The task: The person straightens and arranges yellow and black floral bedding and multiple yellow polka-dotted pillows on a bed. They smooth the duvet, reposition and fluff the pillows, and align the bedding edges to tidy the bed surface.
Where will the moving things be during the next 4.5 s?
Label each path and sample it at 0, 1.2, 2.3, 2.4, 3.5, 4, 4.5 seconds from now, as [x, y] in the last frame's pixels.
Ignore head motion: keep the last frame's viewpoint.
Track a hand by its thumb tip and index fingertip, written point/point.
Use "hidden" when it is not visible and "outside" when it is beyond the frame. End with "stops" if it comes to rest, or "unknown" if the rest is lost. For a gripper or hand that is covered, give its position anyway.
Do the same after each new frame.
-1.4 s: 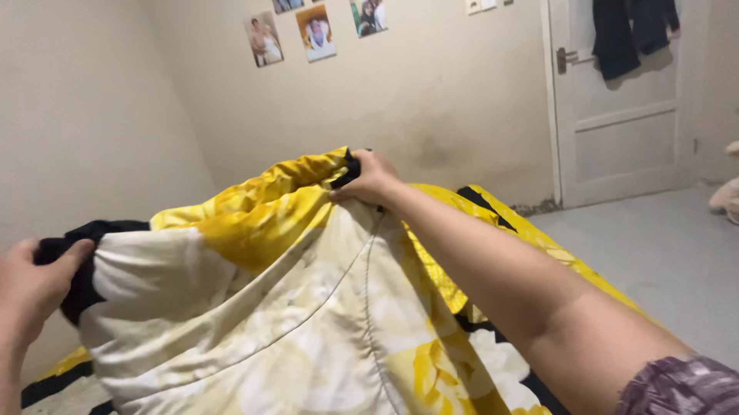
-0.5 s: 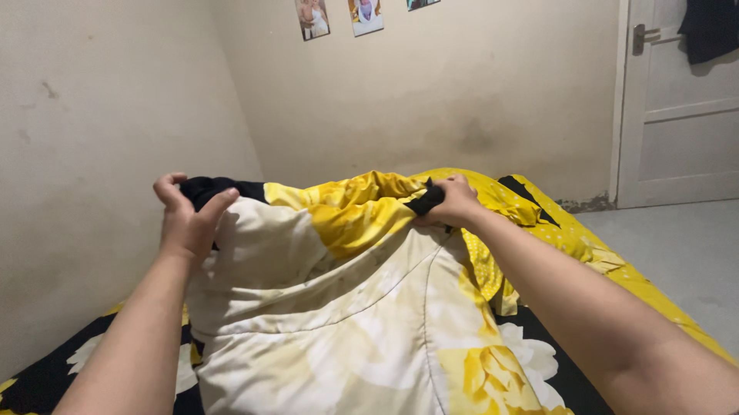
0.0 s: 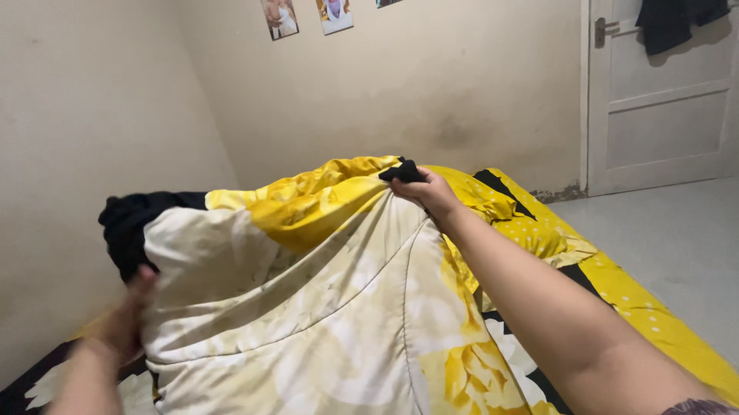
yellow and black floral duvet: [318, 300] [327, 313] [416, 390] [424, 398] [452, 327] [431, 298] [335, 278]
left hand: [151, 267]/[181, 271] [201, 256]/[212, 248] [360, 317]/[332, 283] [359, 312]/[341, 288] outside/[361, 343] [370, 343]/[352, 323] [183, 238]/[187, 221]
right hand: [397, 183]/[393, 175] [399, 236]/[390, 239] [394, 249]/[361, 223] [398, 257]/[345, 230] [445, 145]/[445, 133] [493, 118]/[494, 104] [442, 149]/[432, 132]

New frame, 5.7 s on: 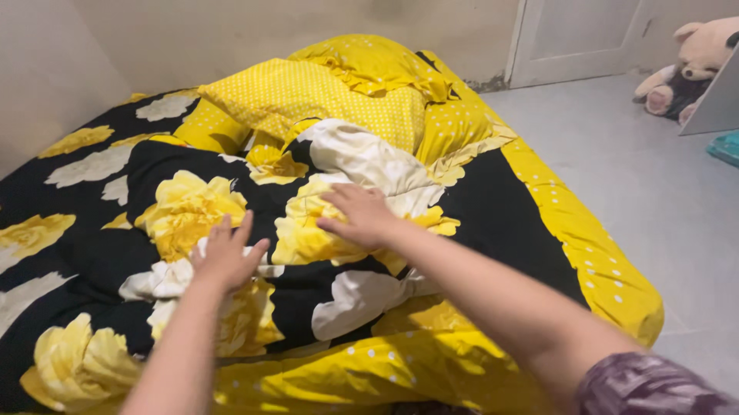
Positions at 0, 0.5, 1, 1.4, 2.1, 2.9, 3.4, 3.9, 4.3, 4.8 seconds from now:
yellow and black floral duvet: [254, 254] [270, 221] [296, 199] [293, 203] [280, 243] [288, 241] [279, 243] [282, 245] [289, 245] [274, 247]
left hand: [267, 248]/[249, 215] [308, 237]/[287, 215] [318, 206]/[292, 178] [321, 218]/[296, 196] [297, 212]/[282, 199] [279, 219]/[278, 216] [282, 224]/[264, 222] [261, 233]/[247, 225] [284, 186]/[235, 167] [360, 214]/[297, 171]
right hand: [321, 228]/[324, 197] [330, 230]/[331, 194] [379, 163]/[399, 139] [350, 163]/[362, 144] [320, 232]/[324, 218] [319, 227]/[329, 217] [320, 266]/[304, 256] [360, 228]/[329, 202] [363, 205]/[365, 192] [330, 264]/[316, 250]

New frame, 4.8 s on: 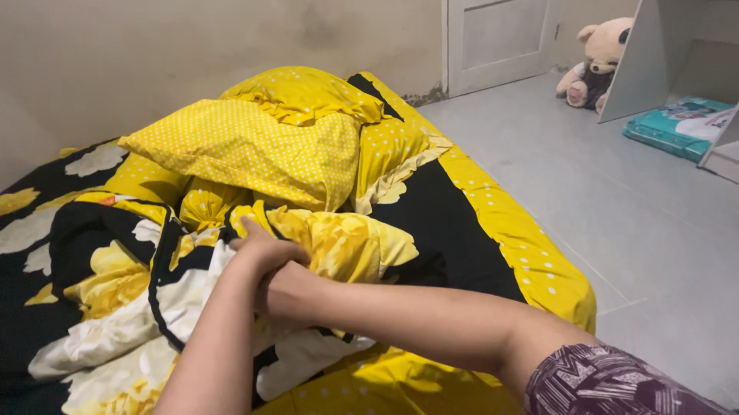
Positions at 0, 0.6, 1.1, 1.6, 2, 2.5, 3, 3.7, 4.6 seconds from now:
yellow and black floral duvet: [214, 305] [185, 332] [176, 332] [220, 309] [213, 299] [241, 279] [209, 297] [228, 339] [198, 357]
left hand: [306, 255]/[237, 220] [259, 315]/[268, 284] [265, 301]/[256, 276] [221, 206]/[181, 152] [190, 180]/[166, 145] [150, 117]/[147, 91] [72, 125]/[41, 97] [237, 288]/[250, 281] [119, 381]/[144, 349]
right hand: [275, 314]/[259, 301] [240, 255]/[253, 223] [254, 254]/[258, 240] [328, 252]/[317, 210] [327, 273]/[321, 209] [368, 308]/[362, 280] [357, 380]/[330, 363] [335, 304]/[334, 288] [264, 250]/[254, 234]

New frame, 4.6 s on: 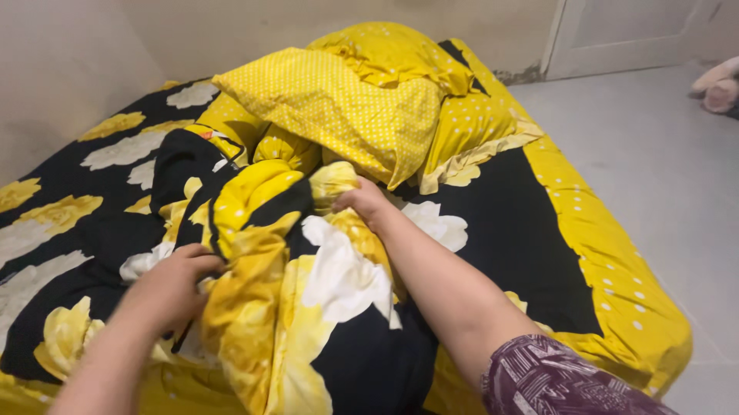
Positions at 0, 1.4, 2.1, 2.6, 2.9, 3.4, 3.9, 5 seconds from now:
yellow and black floral duvet: [266, 288] [202, 385] outside outside outside outside hidden hidden
left hand: [201, 292]/[223, 269] [120, 254]/[137, 237] outside unknown
right hand: [336, 202]/[329, 185] [179, 235]/[133, 185] outside outside outside outside unknown

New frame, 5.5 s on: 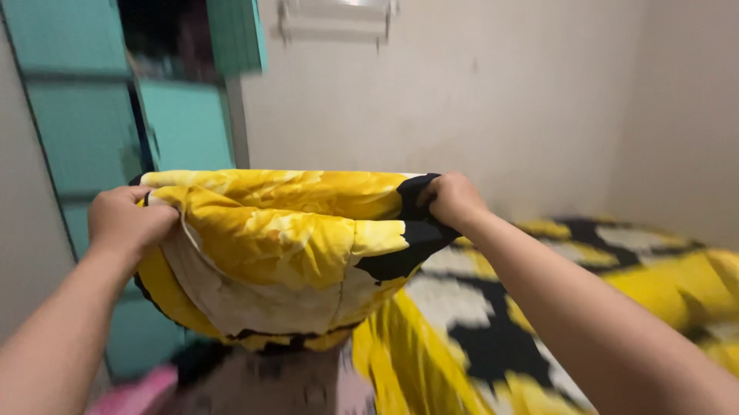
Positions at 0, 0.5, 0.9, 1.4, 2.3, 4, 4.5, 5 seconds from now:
yellow and black floral duvet: [294, 254] outside outside outside outside outside outside outside
left hand: [169, 209]/[152, 188] outside outside [247, 388]/[241, 373] [304, 412]/[284, 397] unknown
right hand: [440, 206]/[421, 201] [473, 398]/[456, 400] [472, 388]/[452, 389] [424, 329]/[427, 323] [369, 404]/[373, 384] outside outside [429, 384]/[446, 400]

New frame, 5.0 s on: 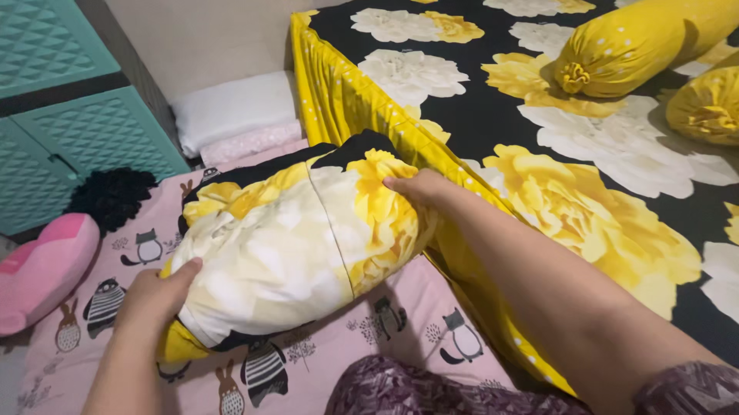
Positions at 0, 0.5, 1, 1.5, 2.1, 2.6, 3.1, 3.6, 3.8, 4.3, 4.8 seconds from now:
yellow and black floral duvet: [300, 248] [259, 234] [241, 212] [223, 188] [227, 189] [227, 184] [218, 202] [249, 189] [248, 197] [253, 195] [265, 107]
left hand: [197, 264]/[168, 282] [158, 221]/[166, 227] [150, 149]/[100, 152] [270, 176]/[248, 148] [236, 158]/[231, 145] [227, 139]/[221, 134] [174, 178]/[121, 164] [188, 172]/[129, 179] [189, 202]/[132, 195] [181, 249]/[154, 195] [146, 75]/[151, 89]
right hand: [385, 182]/[404, 194] [364, 165]/[361, 153] [322, 156]/[335, 113] [295, 126]/[307, 100] [235, 149]/[250, 130] [242, 138]/[253, 118] [259, 154]/[306, 123] [291, 139]/[324, 140] [303, 149]/[349, 150] [320, 140]/[315, 155] [384, 19]/[370, 30]

